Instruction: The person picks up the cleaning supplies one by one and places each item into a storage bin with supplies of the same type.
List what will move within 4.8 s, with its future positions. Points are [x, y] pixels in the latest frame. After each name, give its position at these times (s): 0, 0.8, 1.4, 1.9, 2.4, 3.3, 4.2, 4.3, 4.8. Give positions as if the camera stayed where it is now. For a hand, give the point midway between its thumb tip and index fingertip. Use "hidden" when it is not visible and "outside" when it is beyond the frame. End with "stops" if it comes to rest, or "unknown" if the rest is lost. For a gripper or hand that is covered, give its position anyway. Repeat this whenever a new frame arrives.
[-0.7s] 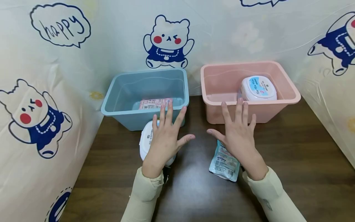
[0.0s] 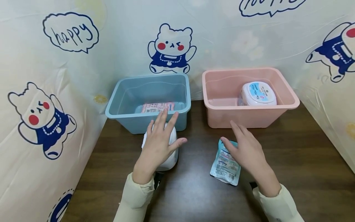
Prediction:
left hand: [177, 127] [158, 127] [142, 123] [132, 119] [124, 117] [116, 106] [112, 105] stops
right hand: [222, 130] [230, 146] [235, 157] [236, 162] [235, 164] [233, 162] [228, 174] [229, 174] [232, 172]

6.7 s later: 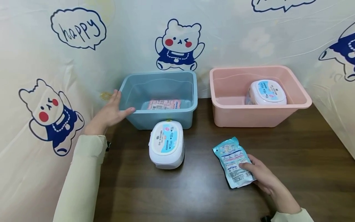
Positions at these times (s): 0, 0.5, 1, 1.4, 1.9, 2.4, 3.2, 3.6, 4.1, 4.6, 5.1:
turquoise detergent refill pouch: [234, 163] [230, 156] [223, 139] [217, 121] [205, 106] [199, 98] [187, 88] [181, 86] [180, 82] [177, 86] [177, 88]
right hand: [235, 159] [232, 151] [225, 138] [218, 119] [206, 104] [199, 94] [187, 86] [182, 83] [179, 81] [176, 84] [176, 84]

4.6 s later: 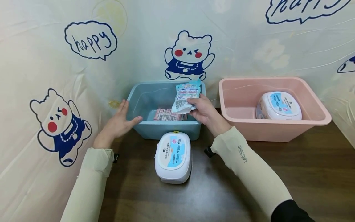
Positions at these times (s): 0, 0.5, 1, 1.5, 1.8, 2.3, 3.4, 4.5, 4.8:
turquoise detergent refill pouch: [186, 97] [186, 99] [186, 101] [184, 102] [182, 114] stops
right hand: [185, 94] [184, 94] [187, 95] [190, 97] [190, 93] [191, 94] [210, 113] [252, 115] [275, 114]

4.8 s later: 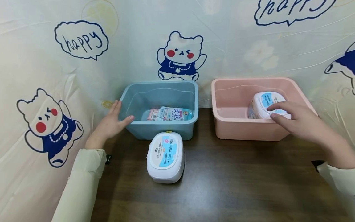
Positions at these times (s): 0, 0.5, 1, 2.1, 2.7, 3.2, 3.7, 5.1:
right hand: [264, 113] [293, 100] [294, 103] stops

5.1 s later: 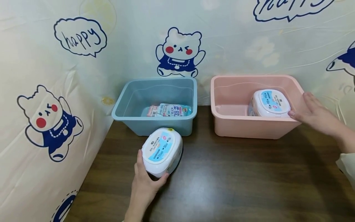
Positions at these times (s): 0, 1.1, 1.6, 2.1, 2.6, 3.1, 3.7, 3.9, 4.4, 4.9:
white plastic tub with blue label: [163, 152] [162, 152] [169, 149] [177, 144] [194, 131] [205, 115] [217, 101] [223, 96] [235, 84] [244, 88]
left hand: [148, 162] [147, 163] [152, 161] [161, 156] [176, 142] [187, 125] [202, 111] [209, 106] [224, 91] [233, 87]

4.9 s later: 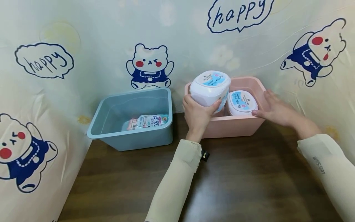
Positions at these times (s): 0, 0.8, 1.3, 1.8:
white plastic tub with blue label: [210, 92] [209, 100] [210, 106] [215, 107]
left hand: [200, 92] [203, 100] [203, 106] [205, 114]

